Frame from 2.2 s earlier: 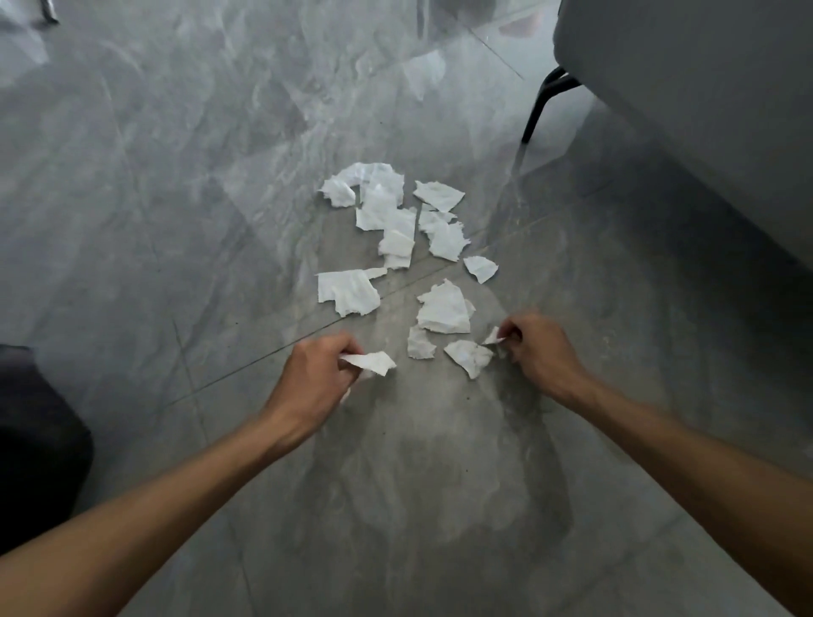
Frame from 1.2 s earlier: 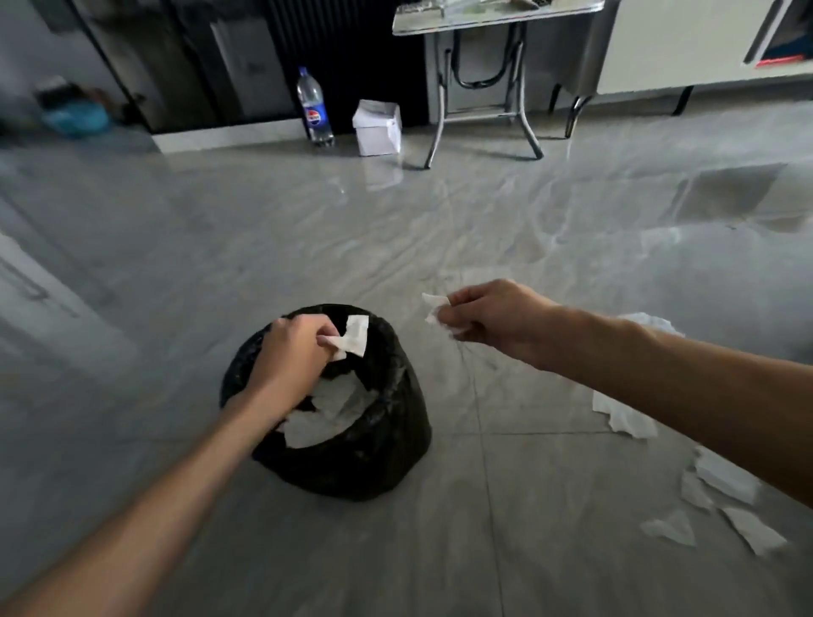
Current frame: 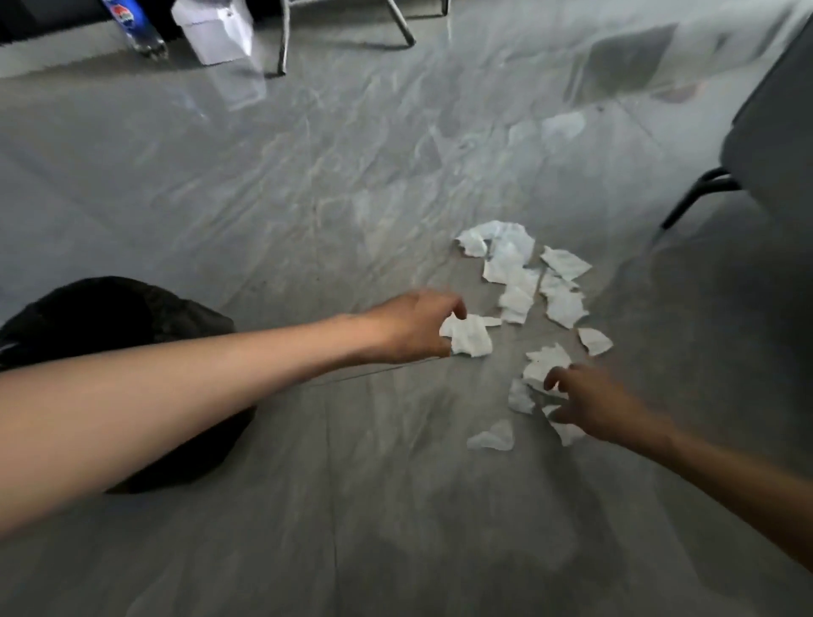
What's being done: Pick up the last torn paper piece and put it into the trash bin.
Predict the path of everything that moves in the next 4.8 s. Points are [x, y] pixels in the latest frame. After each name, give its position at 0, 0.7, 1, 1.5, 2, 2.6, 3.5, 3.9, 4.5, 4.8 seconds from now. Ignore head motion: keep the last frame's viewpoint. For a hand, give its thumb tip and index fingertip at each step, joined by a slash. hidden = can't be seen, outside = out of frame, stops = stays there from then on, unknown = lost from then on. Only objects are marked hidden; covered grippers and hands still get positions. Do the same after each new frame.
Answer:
torn white paper piece with a thin tab: [470, 335] [470, 335] [470, 335] [476, 336] [469, 308] [127, 310] hidden hidden hidden hidden
bunch of torn white paper pieces: [546, 368] [543, 376] [588, 348] [567, 358] [518, 347] [210, 253] hidden hidden hidden hidden
bunch of torn white paper pieces: [564, 302] [564, 302] [564, 302] [564, 302] [564, 302] [564, 302] [564, 302] [564, 302] [564, 273] [555, 278]
left hand: [455, 346]/[464, 317] [503, 425]/[501, 423] [534, 408]/[529, 406] [461, 342]/[470, 317] [452, 296]/[462, 294] [106, 320]/[107, 322] [236, 262]/[245, 242] [449, 290]/[456, 274] [519, 313]/[518, 299] [516, 305]/[512, 300]
right hand: [554, 423]/[550, 397] [554, 384]/[554, 381] [593, 351]/[594, 329] [564, 357]/[569, 352] [515, 341]/[517, 338] [190, 258]/[189, 252] [335, 271]/[326, 268] [554, 307]/[557, 288] [572, 274]/[575, 268] [562, 278]/[561, 276]

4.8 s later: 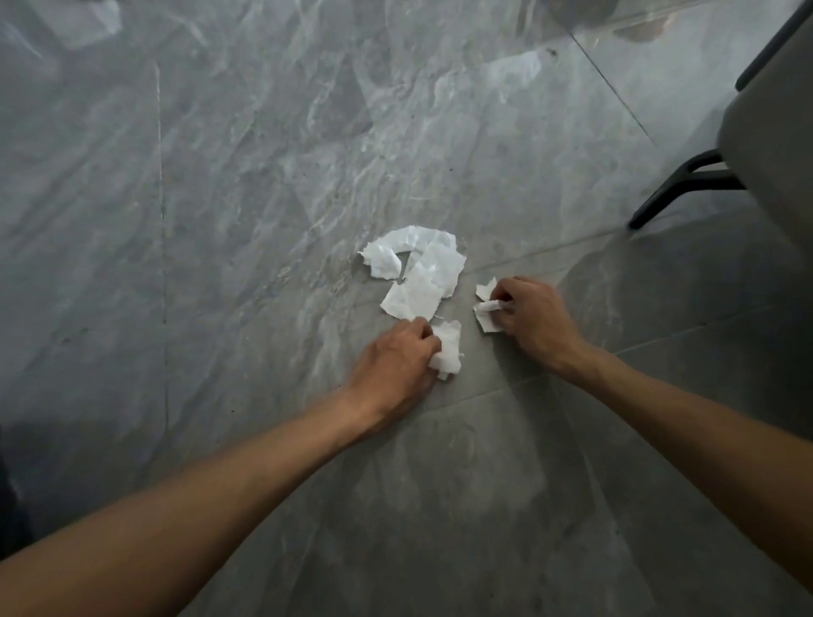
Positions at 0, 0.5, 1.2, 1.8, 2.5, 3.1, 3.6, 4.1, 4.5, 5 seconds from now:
long bunch of torn white paper pieces: [445, 349] [416, 348] [416, 346] [205, 362] outside hidden hidden hidden hidden hidden
bunch of torn white paper pieces: [489, 309] [478, 334] [489, 358] [323, 387] outside hidden hidden hidden hidden hidden
small crumpled white paper piece: [381, 261] [381, 261] [381, 261] [381, 261] [381, 261] [381, 261] [381, 261] [401, 267] [365, 285] [241, 317]
large torn white paper piece: [433, 258] [433, 258] [433, 258] [433, 258] [433, 258] [433, 258] [433, 258] [431, 282] [414, 278] [379, 307]
left hand: [433, 361]/[429, 350] [400, 358]/[402, 359] [402, 346]/[399, 343] [162, 370]/[115, 388] outside outside [297, 327]/[310, 303] [393, 270]/[412, 248] [368, 278]/[366, 277] [234, 307]/[241, 300]
right hand: [498, 312]/[497, 308] [485, 327]/[485, 321] [498, 354]/[499, 346] [315, 384]/[310, 387] outside [97, 377]/[93, 373] [425, 307]/[436, 276] [451, 295]/[457, 297] [422, 290]/[418, 281] [373, 293]/[372, 309]

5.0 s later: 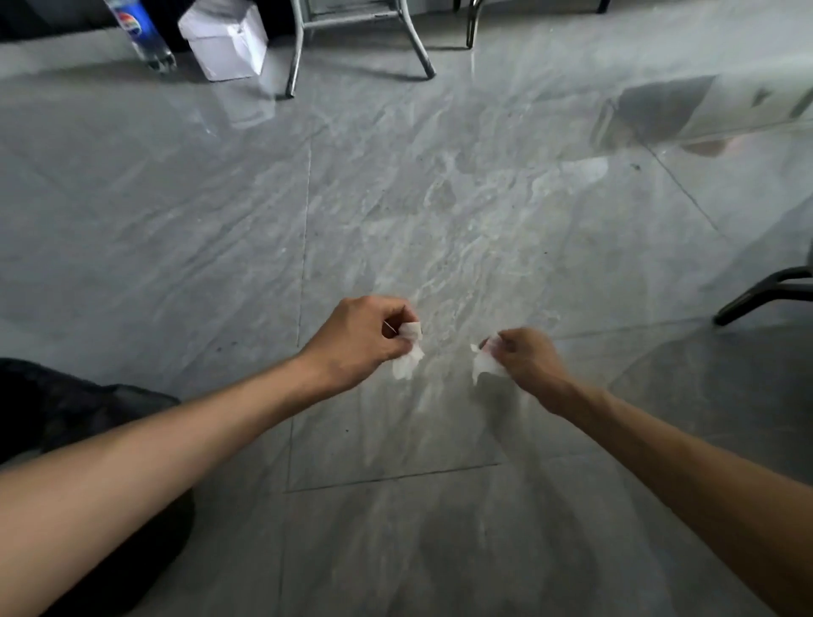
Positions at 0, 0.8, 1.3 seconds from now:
small crumpled white paper piece: [408, 351] outside outside
large torn white paper piece: [486, 361] outside outside
left hand: [407, 343]/[412, 338] outside outside
right hand: [487, 348]/[486, 361] outside outside

